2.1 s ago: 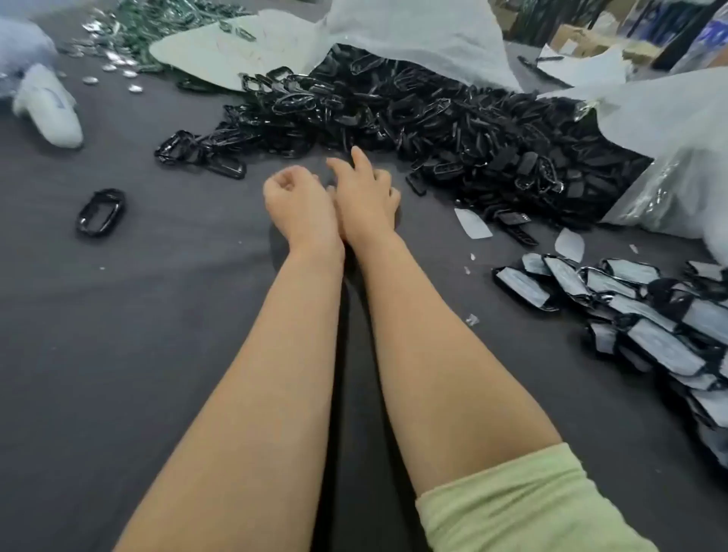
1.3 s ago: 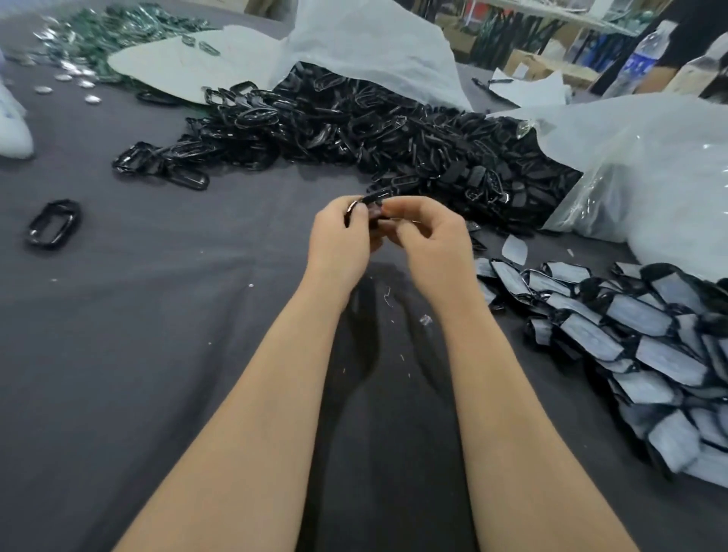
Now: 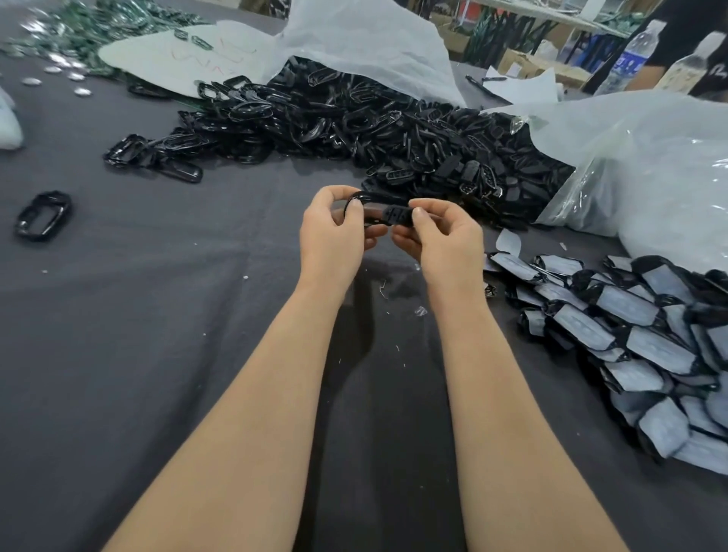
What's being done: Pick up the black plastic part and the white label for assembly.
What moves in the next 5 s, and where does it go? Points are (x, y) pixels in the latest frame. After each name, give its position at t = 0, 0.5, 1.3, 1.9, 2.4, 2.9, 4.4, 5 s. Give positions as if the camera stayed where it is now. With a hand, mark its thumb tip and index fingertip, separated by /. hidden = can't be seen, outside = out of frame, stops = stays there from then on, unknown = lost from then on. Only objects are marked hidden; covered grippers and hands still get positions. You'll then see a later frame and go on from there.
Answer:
black oval plastic frame: (377, 209) (381, 211) (386, 215) (361, 204) (370, 207) (371, 207) (387, 210) (395, 209)
black plastic insert: (394, 214) (386, 215) (387, 217) (364, 205) (373, 208) (374, 208) hidden hidden
translucent white label: (419, 222) (419, 222) (419, 222) (419, 222) (422, 208) (430, 201) (395, 212) (400, 209)
left hand: (352, 198)/(362, 189) (365, 198)/(368, 192) (375, 208)/(376, 207) (346, 201)/(347, 192) (356, 204)/(358, 194) (357, 203)/(359, 191) (374, 209)/(379, 191) (374, 209)/(381, 189)
right hand: (418, 211)/(410, 206) (406, 212)/(414, 208) (401, 213)/(417, 201) (414, 242)/(399, 229) (428, 208)/(440, 197) (438, 207)/(441, 206) (409, 209)/(409, 206) (410, 206)/(413, 204)

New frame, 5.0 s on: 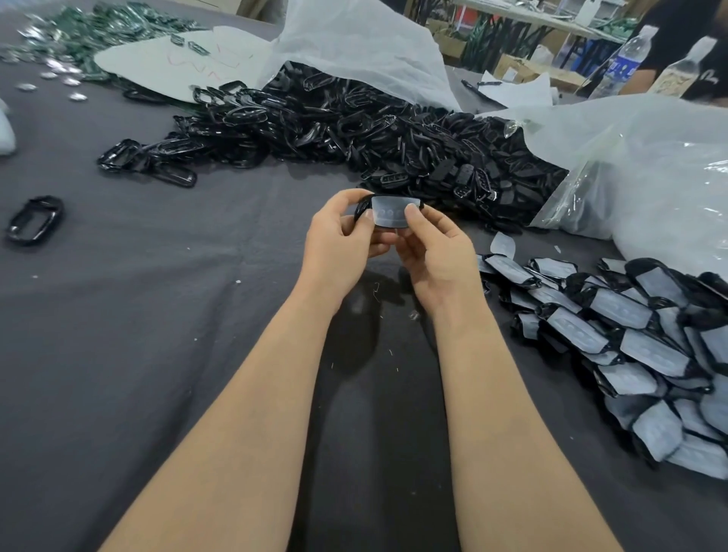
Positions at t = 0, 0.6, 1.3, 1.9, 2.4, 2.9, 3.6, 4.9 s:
left hand: (368, 212)/(375, 192) (363, 213)/(369, 194) (377, 213)/(382, 197) (376, 212)/(378, 194) (374, 213)/(381, 201) (370, 212)/(371, 198) (361, 217)/(367, 199) (365, 206)/(371, 210)
right hand: (403, 209)/(407, 207) (400, 211)/(403, 214) (405, 208)/(410, 210) (407, 208)/(400, 220) (413, 206)/(403, 221) (399, 213)/(398, 215) (391, 222)/(389, 218) (400, 216)/(397, 220)

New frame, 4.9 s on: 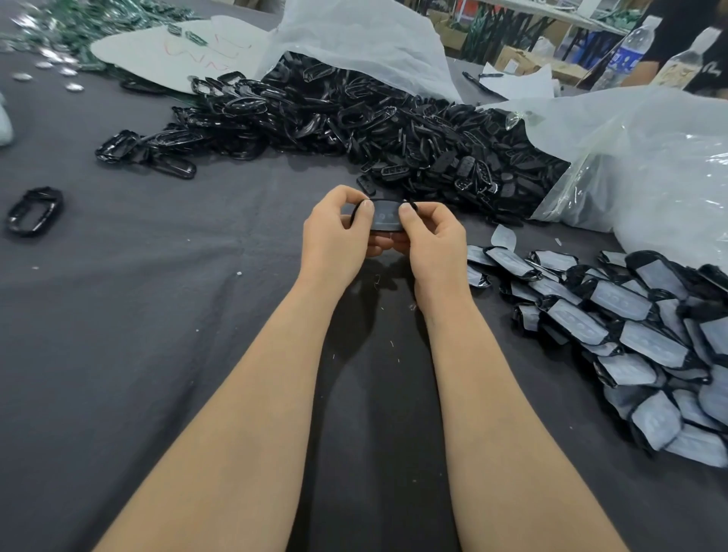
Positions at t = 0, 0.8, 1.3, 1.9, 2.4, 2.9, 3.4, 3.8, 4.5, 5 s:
black oval plastic frame: (384, 215) (385, 214) (386, 213) (384, 218) (390, 208) (393, 207) (393, 206) (397, 211) (391, 210) (402, 211)
translucent white label: (386, 215) (387, 214) (389, 213) (387, 218) (391, 207) (395, 206) (395, 205) (399, 211) (393, 210) (406, 211)
left hand: (366, 198)/(372, 202) (373, 212)/(374, 194) (380, 214)/(376, 195) (378, 209)/(375, 198) (384, 204)/(380, 192) (389, 203)/(389, 193) (386, 202)/(384, 191) (391, 208)/(392, 196) (384, 205)/(380, 194) (389, 206)/(390, 189)
right hand: (401, 208)/(398, 212) (396, 215)/(404, 205) (399, 217)/(404, 206) (405, 209)/(403, 204) (412, 206)/(417, 198) (407, 205)/(413, 198) (416, 197)/(419, 192) (417, 201)/(418, 198) (405, 210)/(410, 207) (420, 212)/(424, 203)

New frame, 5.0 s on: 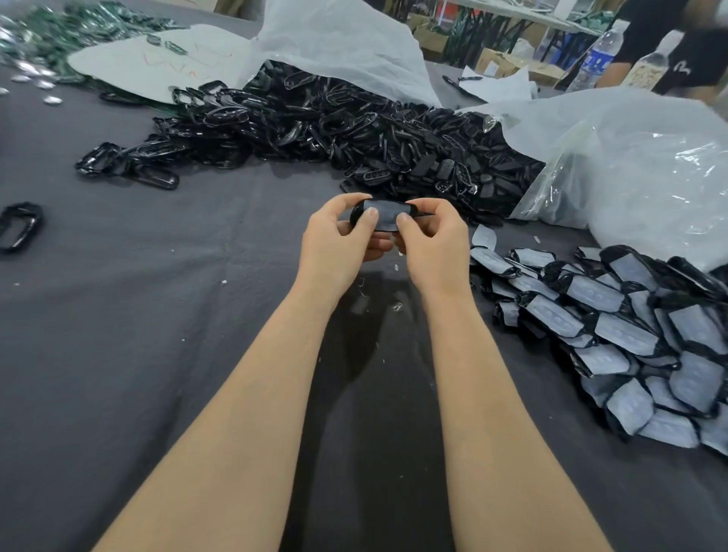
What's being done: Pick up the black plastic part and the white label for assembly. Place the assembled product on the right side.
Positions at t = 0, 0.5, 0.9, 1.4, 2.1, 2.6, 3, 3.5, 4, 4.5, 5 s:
black oval plastic frame: (382, 215) (569, 272) hidden hidden hidden hidden hidden hidden hidden hidden hidden
translucent white label: (386, 215) (570, 273) hidden hidden hidden hidden hidden hidden hidden hidden hidden
black oval plastic frame: (18, 228) (18, 228) (18, 228) (18, 228) (208, 207) (315, 195) (301, 197) (318, 192) (346, 208) (357, 205) (366, 206)
black plastic insert: hidden hidden hidden hidden hidden hidden hidden (375, 193) (375, 210) (360, 208) (368, 208)
left hand: (369, 211)/(370, 195) (548, 249)/(534, 241) (529, 236)/(515, 230) (177, 162)/(175, 151) (93, 173)/(102, 187) (294, 189)/(296, 186) (278, 190)/(280, 188) (295, 192)/(298, 183) (324, 203)/(329, 195) (339, 196)/(346, 193) (351, 201)/(348, 194)
right hand: (399, 216)/(403, 207) (606, 269)/(606, 269) (574, 261)/(575, 249) (205, 220)/(196, 217) (140, 207)/(126, 201) (344, 182)/(338, 194) (342, 196)/(341, 198) (374, 199)/(370, 199) (390, 192)/(369, 204) (376, 209)/(366, 198) (382, 208)/(391, 203)

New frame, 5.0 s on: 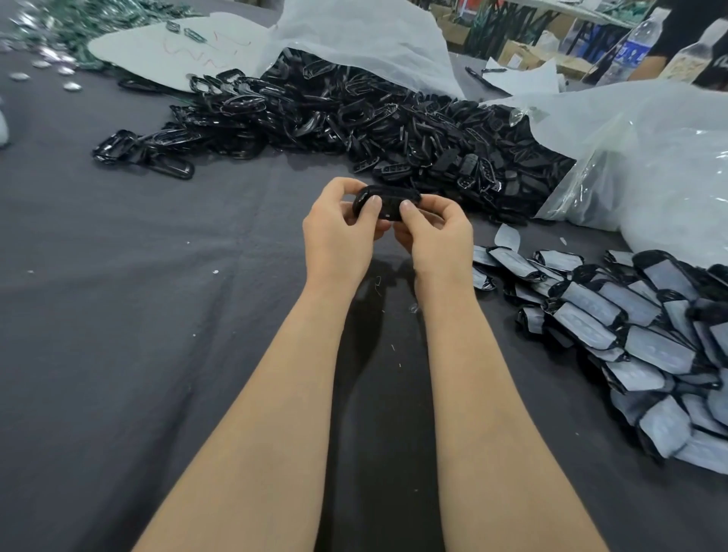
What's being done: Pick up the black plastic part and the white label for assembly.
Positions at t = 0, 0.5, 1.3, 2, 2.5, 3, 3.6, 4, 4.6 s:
black oval plastic frame: (387, 203) (369, 200) (372, 198) (373, 198) (369, 195) (371, 195) (374, 196) (384, 195) (407, 200)
black plastic insert: (389, 205) (372, 201) (374, 199) (375, 199) (372, 195) (374, 196) (377, 195) hidden hidden
translucent white label: (507, 237) (507, 237) (507, 237) (508, 234) (431, 198) (428, 204) (425, 198) (403, 195) (409, 201)
bunch of labeled black parts: (496, 267) (506, 264) (395, 233) (409, 246) stops
left hand: (371, 197)/(369, 190) (352, 198)/(355, 193) (354, 194)/(353, 189) (356, 193)/(355, 190) (352, 191)/(350, 188) (355, 190)/(351, 187) (355, 194)/(355, 185) (364, 196)/(366, 183) (384, 202)/(390, 189)
right hand: (403, 205)/(412, 200) (460, 211)/(453, 192) (405, 231)/(400, 213) (471, 225)/(502, 246) (427, 205)/(437, 189) (422, 212)/(428, 185) (427, 199)/(432, 193) (417, 197)/(412, 182) (426, 197)/(432, 196)

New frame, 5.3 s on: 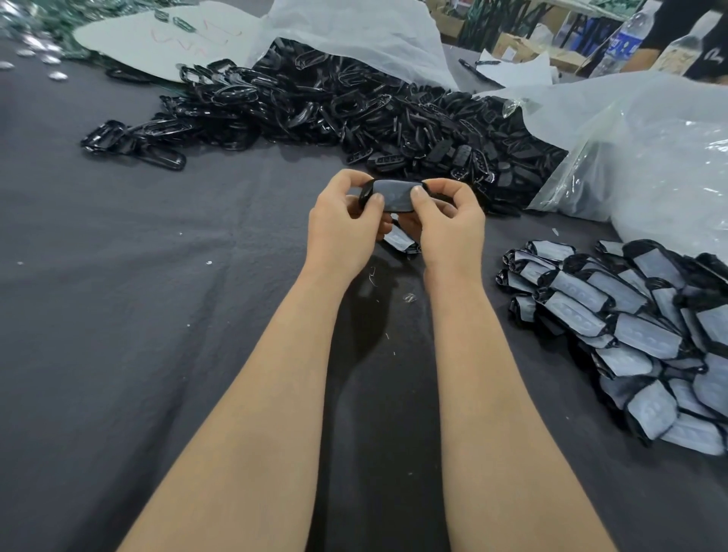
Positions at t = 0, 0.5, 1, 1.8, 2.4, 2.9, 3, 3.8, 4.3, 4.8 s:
black oval plastic frame: (394, 196) (390, 203) (388, 201) (391, 197) (389, 197) (376, 201) (379, 203) (377, 202) (385, 199) (384, 202)
translucent white label: (396, 196) (391, 204) (391, 201) (393, 197) (393, 197) (382, 201) stops
right hand: (413, 192)/(421, 188) (394, 194)/(415, 190) (411, 196)/(414, 191) (400, 209)/(417, 188) (407, 205)/(416, 188) (394, 207)/(401, 187) (390, 200)/(403, 186) (390, 203)/(400, 188) (396, 201)/(411, 189) (392, 198)/(411, 191)

